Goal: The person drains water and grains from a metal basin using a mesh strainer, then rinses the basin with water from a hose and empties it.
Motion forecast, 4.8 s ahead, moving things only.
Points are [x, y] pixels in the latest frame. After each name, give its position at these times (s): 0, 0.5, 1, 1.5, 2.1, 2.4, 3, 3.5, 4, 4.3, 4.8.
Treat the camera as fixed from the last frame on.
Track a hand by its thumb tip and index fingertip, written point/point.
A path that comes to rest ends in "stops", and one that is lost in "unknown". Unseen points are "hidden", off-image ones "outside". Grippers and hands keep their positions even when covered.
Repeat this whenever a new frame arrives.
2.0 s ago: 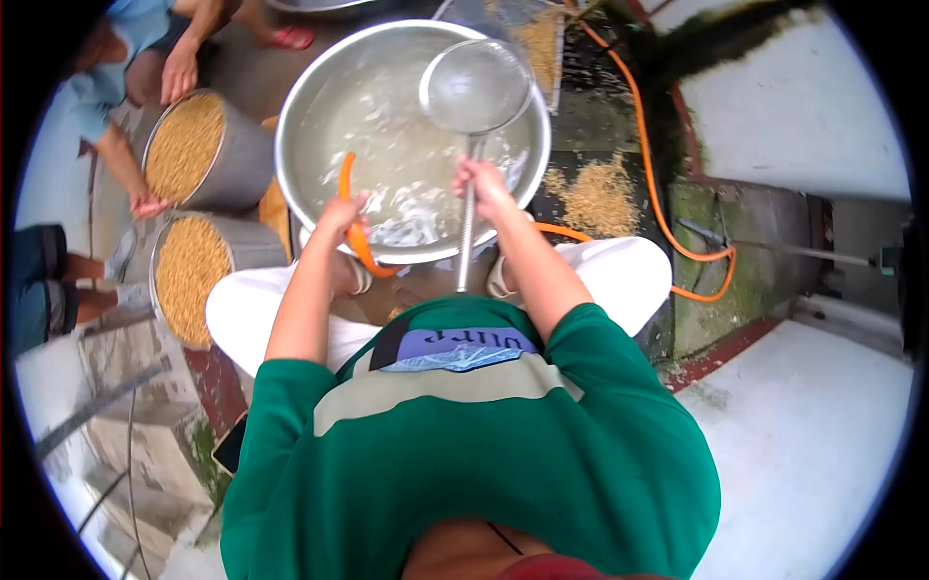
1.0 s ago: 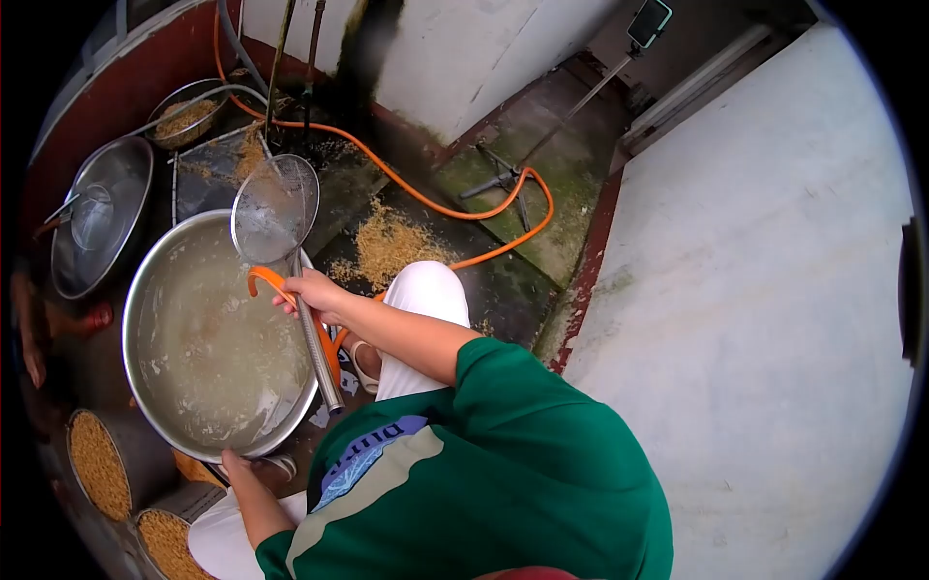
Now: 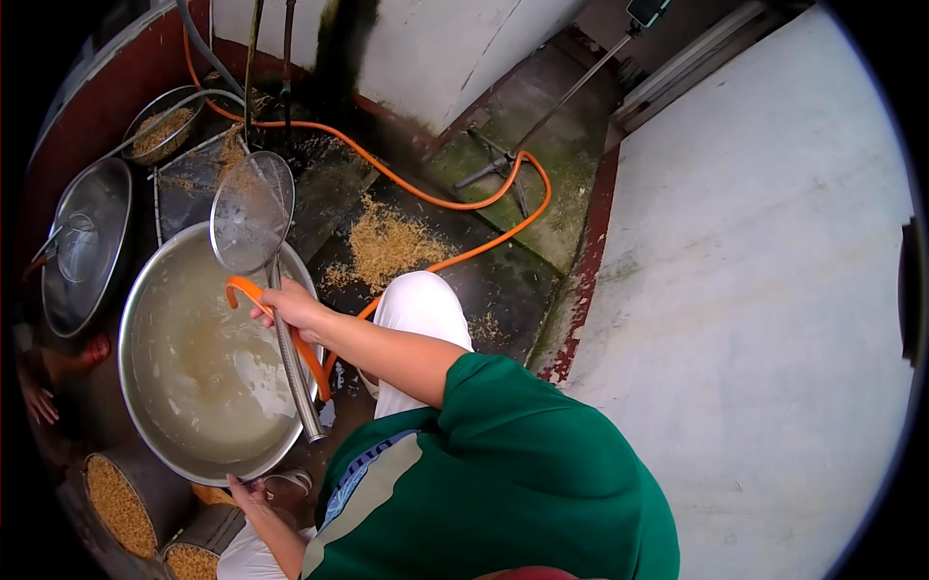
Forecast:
large round metal basin: [218, 354] [220, 356] [214, 351] [208, 340] [197, 330] [192, 326] [191, 326] [190, 330] [189, 347] [189, 349] [187, 383]
long-handled mesh strainer: [261, 236] [278, 235] [284, 226] [376, 205] [353, 232] [353, 234] [351, 237] [343, 259] [336, 280] [299, 273] [260, 242]
orange hose: [282, 322] [309, 264] [307, 252] [371, 224] [364, 260] [361, 263] [358, 266] [348, 298] [321, 395] stops
left hand: [227, 470]/[235, 466] [239, 462]/[245, 463] [234, 456]/[238, 454] [211, 445]/[212, 444] [179, 426]/[179, 430] [165, 418]/[162, 420] [151, 405]/[152, 409] [150, 413]/[151, 410] [159, 441]/[161, 436] [166, 439]/[165, 442] [162, 475]/[160, 480]
right hand: [263, 297]/[264, 294] [279, 275]/[270, 284] [280, 266]/[271, 269] [353, 236]/[339, 237] [337, 257]/[322, 262] [336, 263]/[321, 267] [333, 267]/[321, 270] [322, 297]/[315, 298] [337, 300]/[333, 309] [309, 293]/[304, 306] [307, 290]/[302, 299]

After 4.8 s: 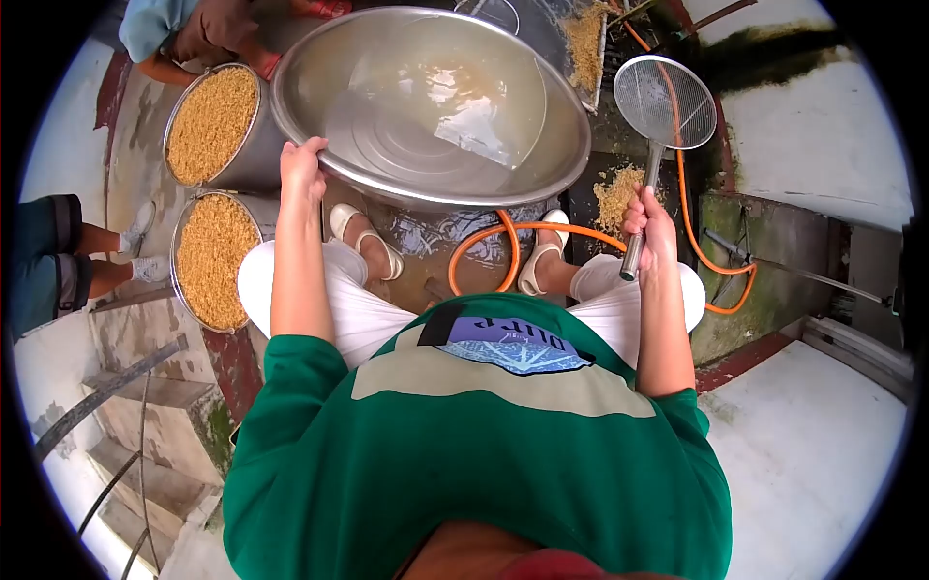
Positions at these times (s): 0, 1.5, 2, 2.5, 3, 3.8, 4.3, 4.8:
large round metal basin: [431, 109] [456, 76] [470, 68] [482, 57] [485, 56] [481, 57] [459, 65] [437, 78]
long-handled mesh strainer: [660, 123] [653, 91] [658, 94] [667, 88] [660, 83] [655, 84] [634, 108] [613, 113]
left hand: [324, 138]/[312, 138] [331, 31]/[325, 36] [346, 7]/[346, 9] outside/[384, 6] outside [378, 11]/[365, 6] [351, 50]/[338, 36] [305, 55]/[299, 43]
right hand: [651, 188]/[636, 185] [597, 121]/[603, 121] [608, 113]/[607, 112] [608, 105]/[607, 104] [605, 104]/[606, 104] [604, 106]/[602, 106] [595, 116]/[592, 121] [575, 167]/[575, 167]

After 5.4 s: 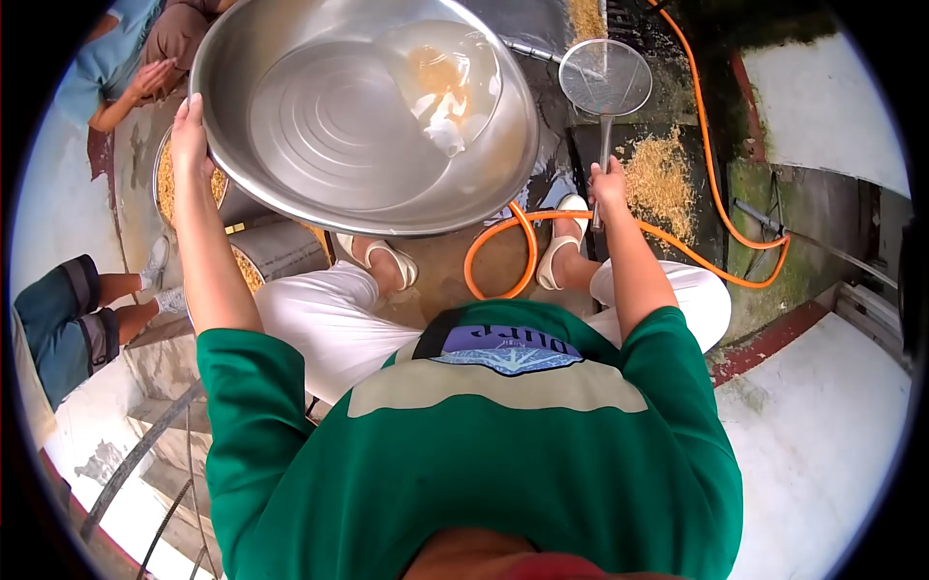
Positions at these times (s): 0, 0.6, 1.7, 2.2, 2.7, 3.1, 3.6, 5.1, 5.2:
large round metal basin: [363, 113] [354, 114] [394, 71] [426, 60] [459, 50] [363, 74] [353, 93] [426, 125] [426, 125]
long-handled mesh strainer: [605, 96] [539, 89] [548, 105] [549, 104] [550, 104] [564, 107] [596, 97] [436, 80] [430, 82]
left hand: [199, 97]/[209, 90] [201, 58]/[207, 53] outside unknown
right hand: [592, 165]/[597, 161] [534, 164]/[543, 157] [531, 166]/[536, 159] unknown

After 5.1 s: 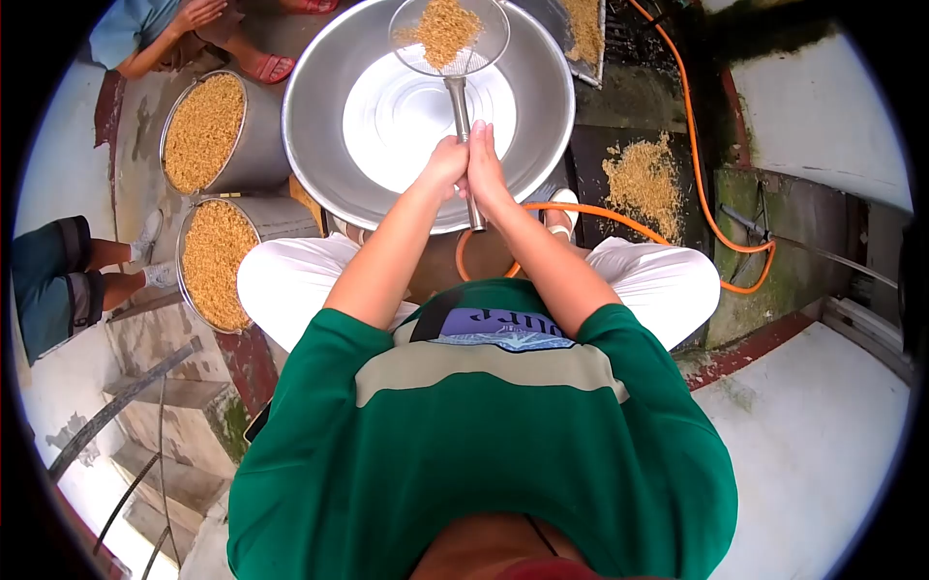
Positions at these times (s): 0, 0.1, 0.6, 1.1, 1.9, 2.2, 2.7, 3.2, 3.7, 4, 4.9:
long-handled mesh strainer: [451, 55] [446, 57] [430, 61] [410, 55] [371, 64] [367, 63] [410, 31] outside outside stops
orange hose: [534, 206] [534, 206] [523, 228] [594, 199] [531, 69] [508, 67] [569, 64] [617, 45] [620, 43] [616, 42] [606, 44]
left hand: [473, 139]/[474, 153] [465, 135]/[467, 146] [427, 134]/[422, 142] [421, 127]/[417, 132] [392, 132]/[390, 137] [388, 131]/[386, 136] [419, 97]/[413, 103] [519, 35]/[515, 38] [537, 24]/[536, 25] [541, 20]/[541, 22] unknown
right hand: [478, 124]/[490, 126] [490, 130]/[495, 122] [513, 228]/[527, 227] [585, 182]/[585, 191] [524, 10]/[521, 20] [489, 3]/[487, 9] [550, 2]/[545, 2] outside outside outside outside

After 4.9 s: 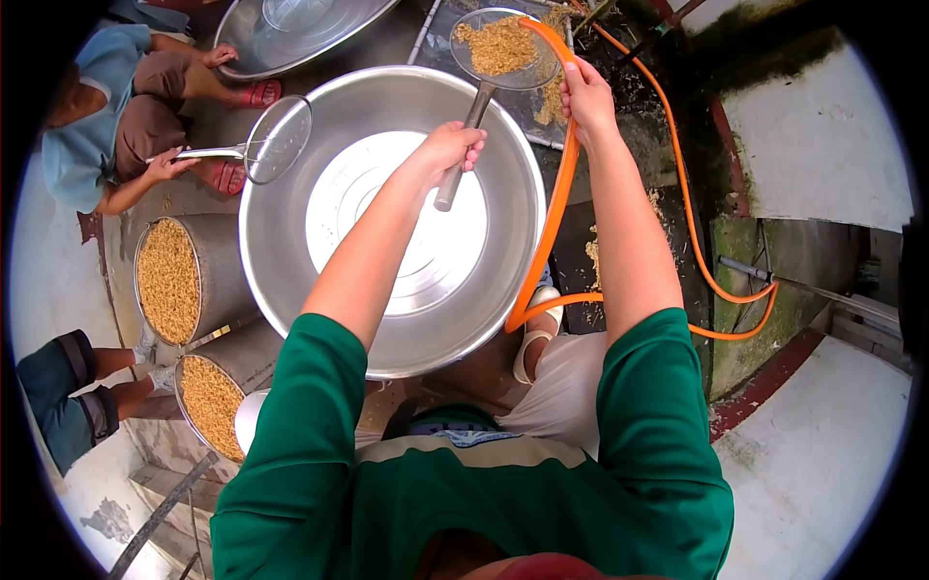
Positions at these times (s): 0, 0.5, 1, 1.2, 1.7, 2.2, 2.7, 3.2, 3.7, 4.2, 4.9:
right hand: [568, 66]/[566, 58] [563, 69]/[560, 62] [546, 65]/[542, 57] [544, 65]/[539, 58] [562, 69]/[554, 68] [569, 68]/[561, 67] [584, 63]/[580, 56] [579, 69]/[573, 65] [575, 69]/[568, 66] [577, 68]/[570, 67] [569, 62]/[565, 56]

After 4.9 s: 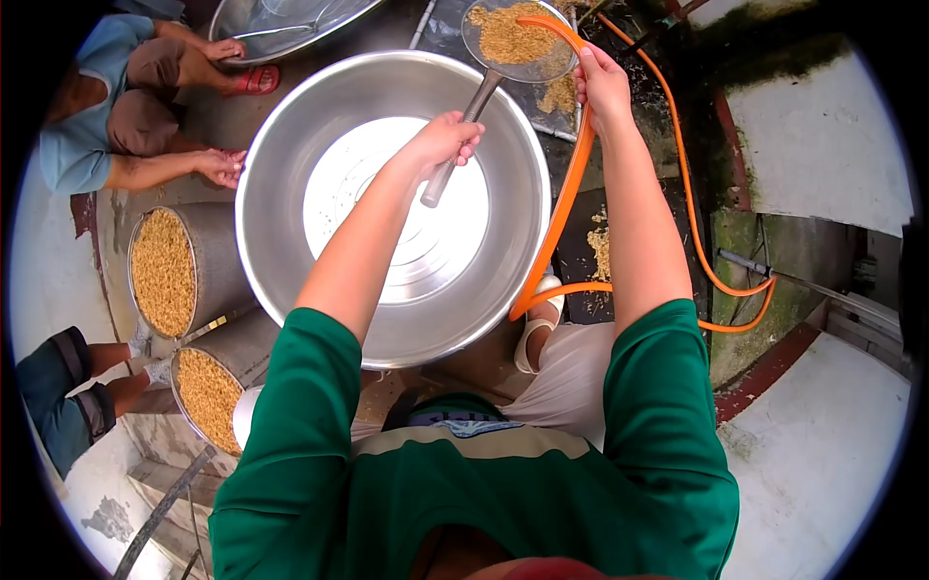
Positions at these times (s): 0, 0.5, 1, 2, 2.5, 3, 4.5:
long-handled mesh strainer: [508, 57] [505, 57] [446, 80] [207, 428] [194, 520] [193, 507] [195, 507]
orange hose: [582, 151] [590, 152] [620, 199] [571, 276] [540, 272] [523, 252] [505, 265]
left hand: [485, 128]/[474, 131] [484, 130]/[471, 134] [432, 182]/[421, 192] [236, 480]/[248, 468] [248, 555]/[245, 541] [254, 532]/[255, 533] [274, 540]/[249, 538]
right hand: [582, 51]/[577, 45] [587, 49]/[578, 44] [596, 76]/[582, 66] [552, 210]/[541, 184] [508, 212]/[498, 191] [489, 189]/[479, 180] [465, 215]/[458, 184]

